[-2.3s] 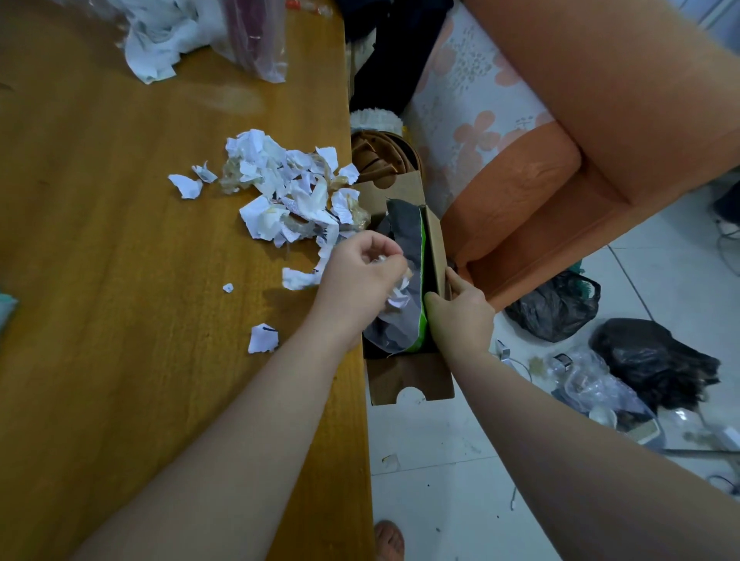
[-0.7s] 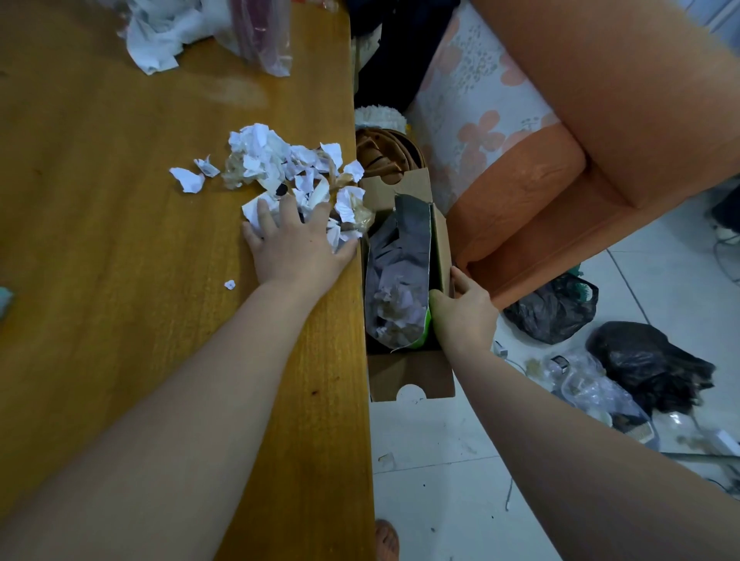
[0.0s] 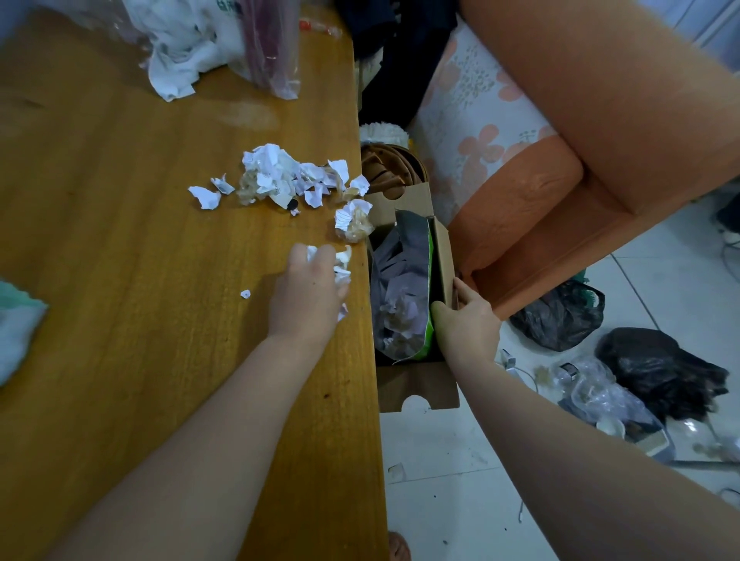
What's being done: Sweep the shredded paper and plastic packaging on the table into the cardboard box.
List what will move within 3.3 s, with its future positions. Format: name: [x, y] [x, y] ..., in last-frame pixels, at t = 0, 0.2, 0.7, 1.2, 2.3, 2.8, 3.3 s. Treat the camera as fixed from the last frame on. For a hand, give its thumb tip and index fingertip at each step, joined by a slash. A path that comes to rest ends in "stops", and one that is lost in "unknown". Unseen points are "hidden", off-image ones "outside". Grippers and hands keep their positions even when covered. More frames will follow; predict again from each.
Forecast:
open cardboard box with green foil bag liner: [409, 296] [411, 300] [416, 302] [409, 300] [415, 307] [407, 264] [400, 224]
left hand: [341, 269]/[329, 260] [382, 247]/[368, 241] [434, 268]/[415, 246] [283, 269]/[287, 250] [299, 214]/[305, 199] unknown

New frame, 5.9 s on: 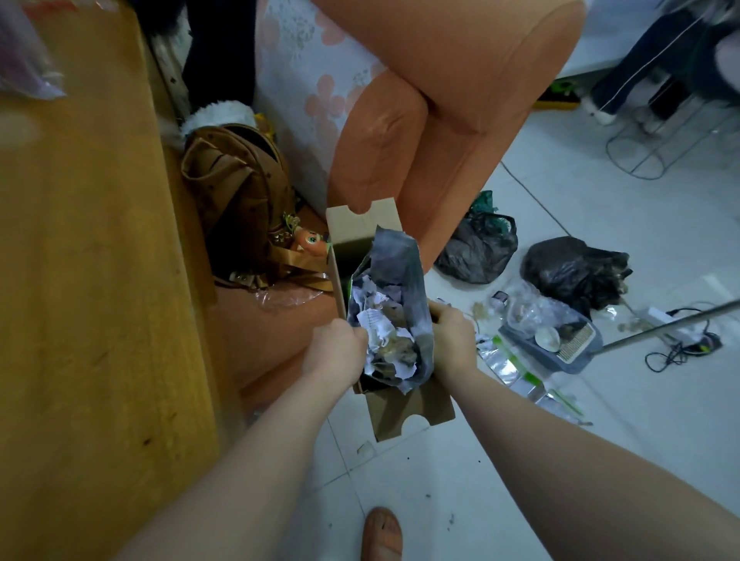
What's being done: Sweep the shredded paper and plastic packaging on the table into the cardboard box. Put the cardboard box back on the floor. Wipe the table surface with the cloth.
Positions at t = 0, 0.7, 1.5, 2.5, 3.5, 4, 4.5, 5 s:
open cardboard box with green foil bag liner: [387, 318] [420, 375] [410, 409] [382, 403] [379, 411] [379, 411] hidden hidden
pile of shredded paper and plastic scraps: [385, 333] [416, 384] [406, 422] [381, 411] [378, 420] [378, 420] hidden hidden
left hand: [349, 334]/[353, 355] [385, 381]/[385, 382] [392, 415]/[387, 419] [370, 393]/[360, 400] [396, 244]/[405, 244] outside outside outside
right hand: [416, 312]/[406, 314] [437, 385]/[431, 372] [424, 426]/[420, 416] [409, 408]/[409, 411] [396, 239]/[383, 236] outside outside outside

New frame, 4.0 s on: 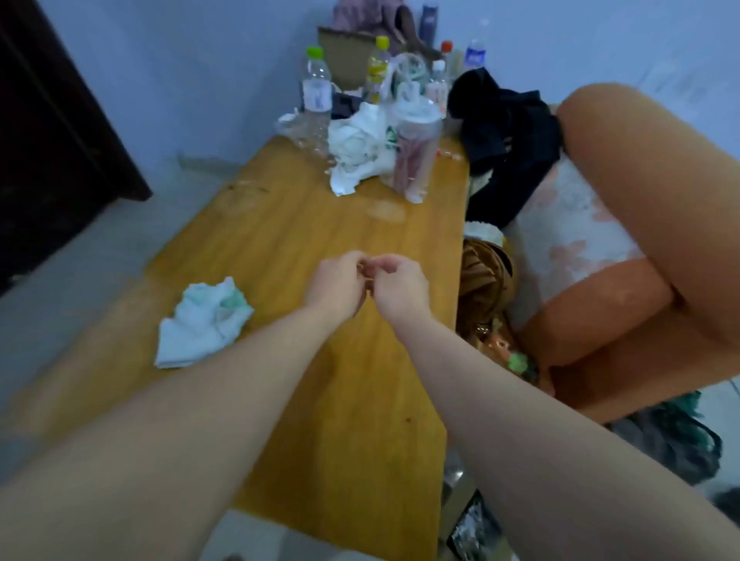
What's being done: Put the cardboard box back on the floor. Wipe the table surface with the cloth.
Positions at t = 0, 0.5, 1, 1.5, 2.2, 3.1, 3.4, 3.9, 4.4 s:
white and mint green cloth: [203, 322] [185, 315] [169, 276] [108, 186] [214, 330] [227, 286] [244, 250] [265, 189] [270, 182]
left hand: [357, 271]/[368, 262] [205, 314]/[184, 280] [218, 274]/[204, 238] [171, 235]/[151, 220] [165, 360]/[175, 354] [242, 293]/[237, 263] [258, 256]/[253, 231] [274, 198]/[269, 179] [279, 189]/[274, 171]
right hand: [375, 271]/[356, 265] [212, 317]/[242, 293] [227, 251]/[225, 255] [170, 160]/[202, 141] [306, 334]/[316, 317] [242, 299]/[259, 276] [262, 262]/[274, 244] [276, 200]/[284, 188] [280, 189]/[290, 178]

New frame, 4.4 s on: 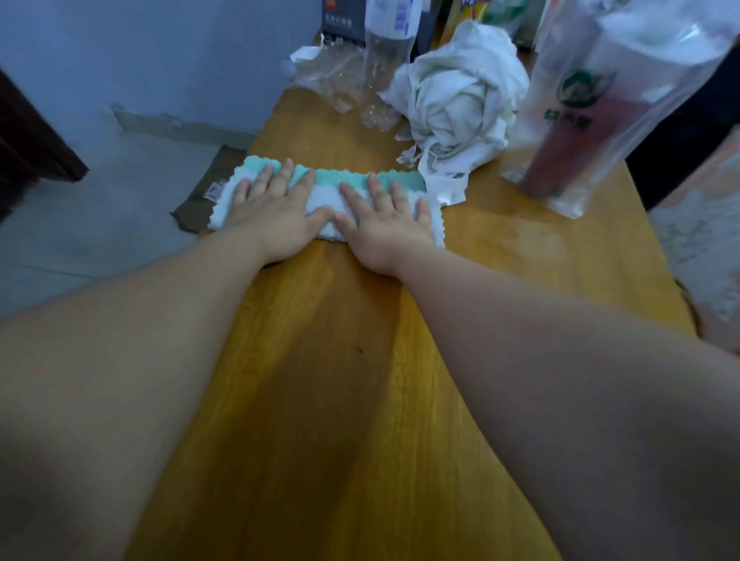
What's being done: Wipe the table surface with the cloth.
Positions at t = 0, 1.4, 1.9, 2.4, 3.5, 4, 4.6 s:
white and mint green cloth: [328, 204] outside outside [418, 478] [545, 263] [604, 367] outside
left hand: [330, 204]/[310, 165] outside outside [420, 476]/[393, 387] [552, 263]/[530, 222] [614, 378]/[596, 323] outside/[672, 527]
right hand: [337, 207]/[345, 179] outside outside [435, 507]/[443, 426] [561, 271]/[561, 240] [622, 386]/[619, 334] outside/[697, 540]

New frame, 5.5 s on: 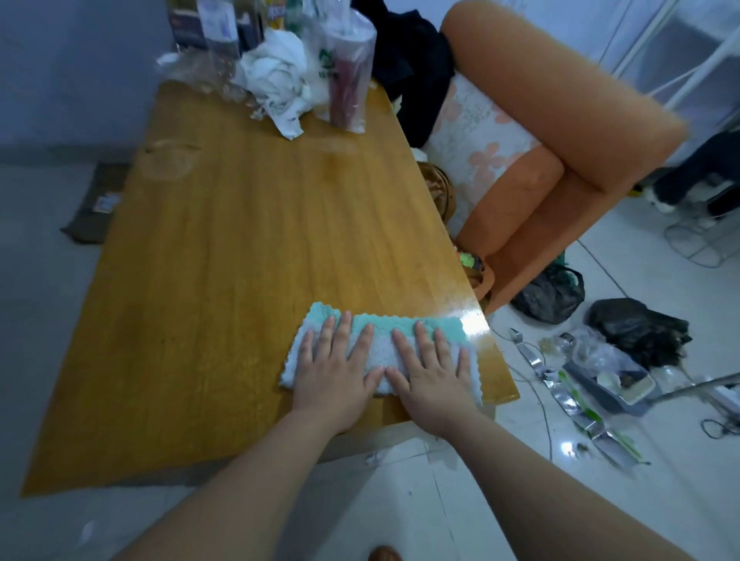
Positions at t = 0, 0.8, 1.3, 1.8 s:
white and mint green cloth: [382, 354] [191, 372] [255, 350] [404, 326]
left hand: [382, 363]/[369, 317] [190, 380]/[169, 339] [255, 354]/[233, 315] [403, 329]/[382, 291]
right hand: [389, 362]/[396, 323] [198, 384]/[208, 336] [266, 355]/[269, 315] [410, 333]/[415, 300]

